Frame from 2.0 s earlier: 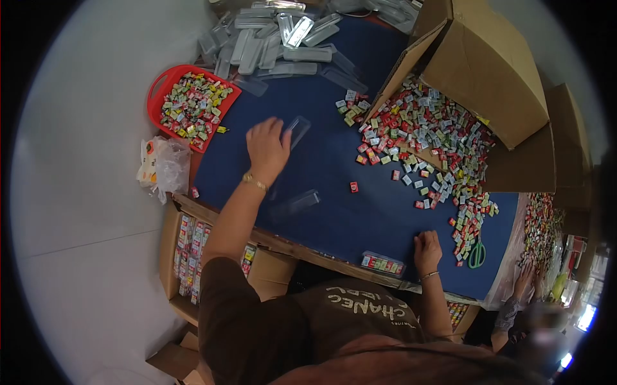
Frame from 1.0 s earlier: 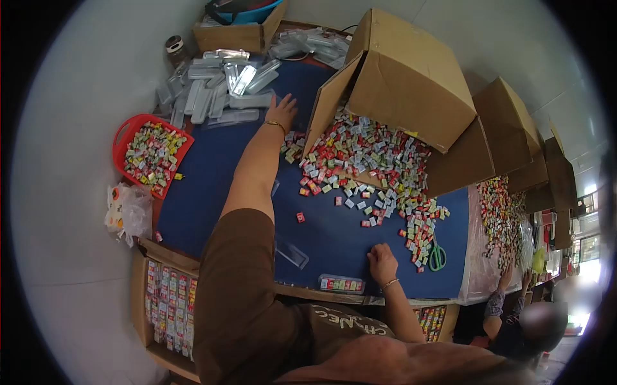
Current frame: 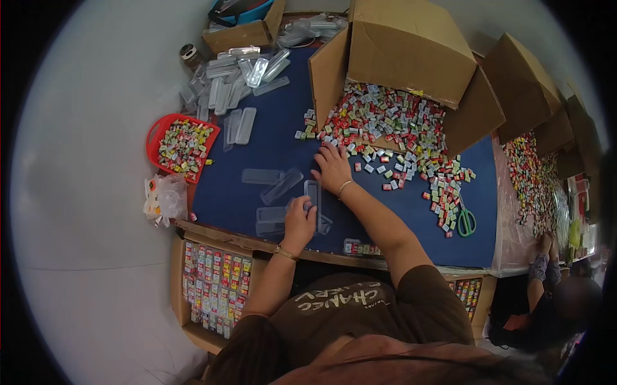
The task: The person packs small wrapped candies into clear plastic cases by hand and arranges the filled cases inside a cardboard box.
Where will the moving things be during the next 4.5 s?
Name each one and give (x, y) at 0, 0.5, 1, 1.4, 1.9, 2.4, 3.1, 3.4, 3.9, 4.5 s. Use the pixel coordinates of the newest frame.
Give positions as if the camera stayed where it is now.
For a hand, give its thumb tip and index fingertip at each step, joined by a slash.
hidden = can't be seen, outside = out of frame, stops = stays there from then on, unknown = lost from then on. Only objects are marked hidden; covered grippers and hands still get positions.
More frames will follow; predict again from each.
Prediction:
clear plastic case: (312, 202) (321, 205) (314, 200) (358, 220) (368, 233) stops
left hand: (313, 208)/(309, 200) (320, 208)/(316, 199) (312, 204)/(308, 197) (347, 223)/(344, 219) (366, 213)/(366, 205) (371, 197)/(370, 189) (356, 191)/(361, 183) (351, 209)/(352, 197) (360, 219)/(359, 203) (368, 215)/(372, 201)
right hand: (315, 171)/(316, 157) (284, 123)/(290, 107) (338, 185)/(329, 176) (378, 223)/(376, 211) (381, 210)/(381, 202) (379, 191)/(383, 187) (399, 196)/(402, 186) (392, 208)/(392, 197) (386, 212)/(386, 200) (394, 204)/(392, 194)

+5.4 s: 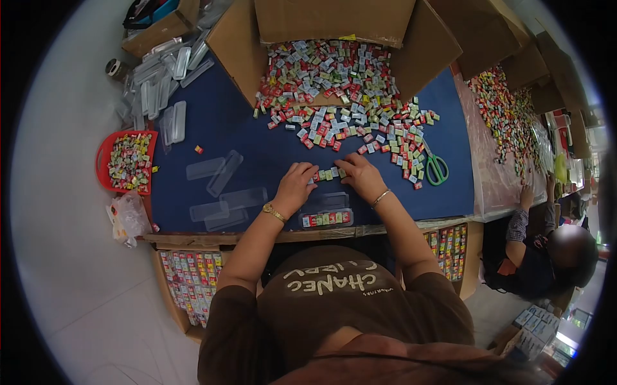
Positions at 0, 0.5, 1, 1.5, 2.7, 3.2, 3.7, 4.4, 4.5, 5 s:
clear plastic case: (325, 201) (323, 202) (322, 184) (319, 184) (326, 219) stops
clear plastic case: (243, 198) (243, 198) (243, 198) (243, 198) (243, 198) (244, 193) (244, 192) (244, 194) (242, 194) (335, 189)
row of wrapped candies: (328, 174) (323, 203) (322, 184) (319, 184) (324, 219) (323, 218) (326, 213) stops
left hand: (314, 185)/(317, 169) (308, 211)/(312, 199) (304, 190)/(307, 183) (305, 193)/(305, 178) (288, 223)/(287, 205) (255, 206)/(249, 185) (309, 225)/(314, 205) (266, 207)/(265, 189) (250, 202)/(248, 186) (318, 159)/(319, 149)
right hand: (345, 179)/(341, 166) (340, 204)/(336, 193) (340, 181)/(339, 175) (340, 188)/(337, 179) (349, 225)/(346, 208) (345, 223)/(333, 207) (346, 223)/(339, 201) (350, 221)/(343, 204) (359, 202)/(358, 184) (340, 152)/(341, 140)

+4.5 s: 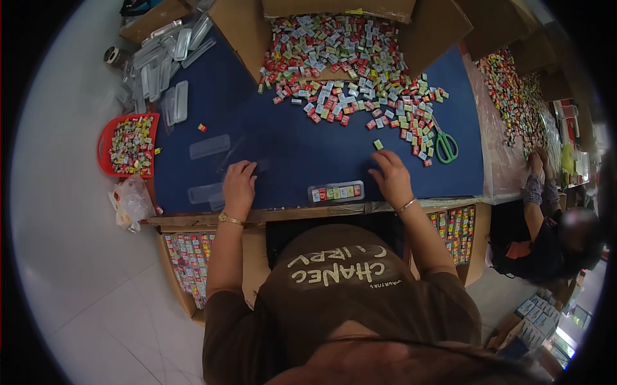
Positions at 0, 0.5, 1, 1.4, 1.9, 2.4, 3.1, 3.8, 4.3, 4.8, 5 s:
clear plastic case: (247, 169) (343, 165) stops
left hand: (255, 178)/(254, 162) (326, 133)/(327, 123) (323, 141)/(324, 134) (327, 133)/(330, 123) (324, 155)/(318, 141) (331, 151)/(329, 138) (326, 146)/(327, 131) (329, 152)/(333, 133) (309, 125)/(310, 115) (315, 153)/(315, 139) (317, 152)/(317, 138)
right hand: (369, 177)/(367, 159) (348, 126)/(349, 114) (354, 138)/(351, 128) (375, 131)/(375, 120) (352, 149)/(349, 136) (347, 150)/(344, 135) (347, 146)/(340, 133) (355, 151)/(354, 136) (373, 140)/(375, 130) (356, 151)/(354, 135) (365, 149)/(363, 134)

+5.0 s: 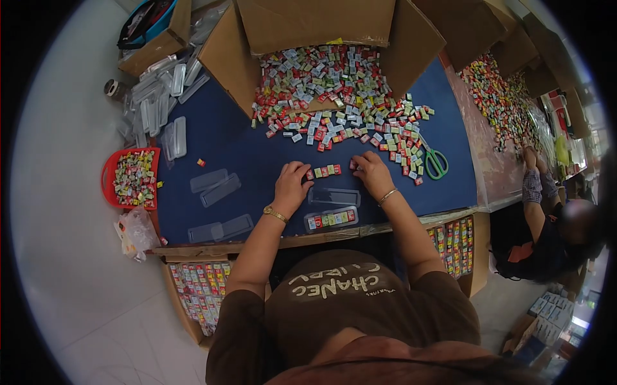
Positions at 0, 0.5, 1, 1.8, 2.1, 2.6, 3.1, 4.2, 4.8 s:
clear plastic case: (334, 196) (334, 196) (334, 196) (334, 196) (337, 198) (327, 184) (325, 184) (329, 219) (329, 219)
clear plastic case: (221, 190) (221, 190) (221, 190) (221, 190) (221, 190) (221, 190) (221, 190) (284, 191) (321, 191)
row of wrapped candies: (326, 171) (329, 170) (331, 170) (329, 178) (337, 198) (327, 184) (325, 184) (328, 219) (328, 219)
left hand: (310, 182)/(309, 168) (313, 183)/(313, 171) (313, 183)/(313, 169) (320, 187)/(323, 176) (319, 206)/(323, 193) (311, 197)/(310, 181) (310, 198)/(311, 180) (286, 202)/(285, 196) (312, 165)/(311, 151)
right hand: (356, 174)/(353, 161) (346, 172)/(348, 159) (356, 171)/(360, 166) (345, 183)/(339, 174) (358, 200)/(356, 191) (350, 182)/(350, 177) (346, 190)/(343, 180) (343, 163)/(343, 152) (335, 160)/(333, 149)

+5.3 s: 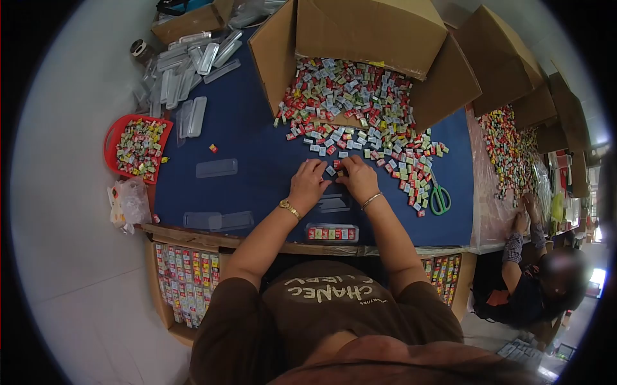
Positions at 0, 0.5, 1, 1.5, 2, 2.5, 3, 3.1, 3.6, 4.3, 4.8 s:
row of wrapped candies: (333, 169) (323, 179) (325, 178) (325, 179) (322, 180) (325, 179) (330, 175) (330, 175) (323, 179) stops
left hand: (327, 180)/(327, 167) (317, 191)/(320, 175) (318, 190)/(317, 175) (304, 179)/(301, 167) (311, 193)/(305, 177) (324, 189)/(320, 173) (334, 181)/(332, 166) (333, 182)/(332, 170) (312, 192)/(310, 172) stops
right hand: (338, 180)/(341, 167) (336, 181)/(331, 166) (337, 171)/(338, 161) (352, 167)/(352, 158) (339, 183)/(335, 166) (336, 178)/(333, 168) (350, 166)/(351, 154) (343, 159)/(344, 147) (345, 181)/(346, 169) (358, 181)/(358, 168) (354, 162)/(348, 149)

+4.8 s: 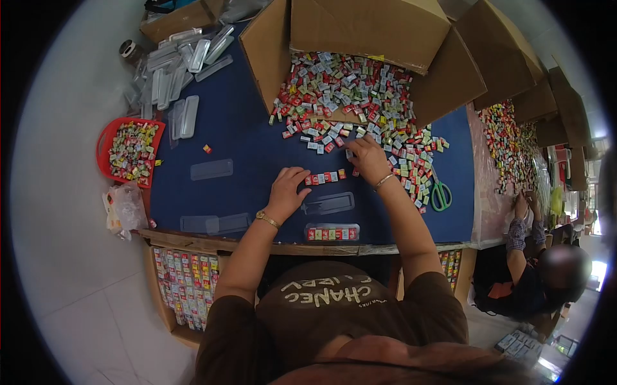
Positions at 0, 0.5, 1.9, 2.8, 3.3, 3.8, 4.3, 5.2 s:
clear plastic case: (328, 204) (328, 204) (332, 234) stops
clear plastic case: (228, 223) (228, 223) (228, 223) (303, 181) (319, 210) (325, 187) stops
row of wrapped candies: (324, 178) (327, 177) (332, 235) stops
left hand: (307, 191)/(309, 172) (315, 188)/(317, 172) (311, 245)/(316, 227) (304, 185)/(304, 172) (314, 213)/(319, 200) (325, 206)/(324, 201) (319, 163)/(322, 153) (313, 174)/(312, 157)
right hand: (353, 159)/(347, 147) (344, 181)/(339, 173) (356, 243)/(353, 234) (345, 175)/(344, 164) (340, 176)/(341, 164) (346, 175)/(350, 165) (331, 166)/(331, 158) (328, 148)/(331, 142)

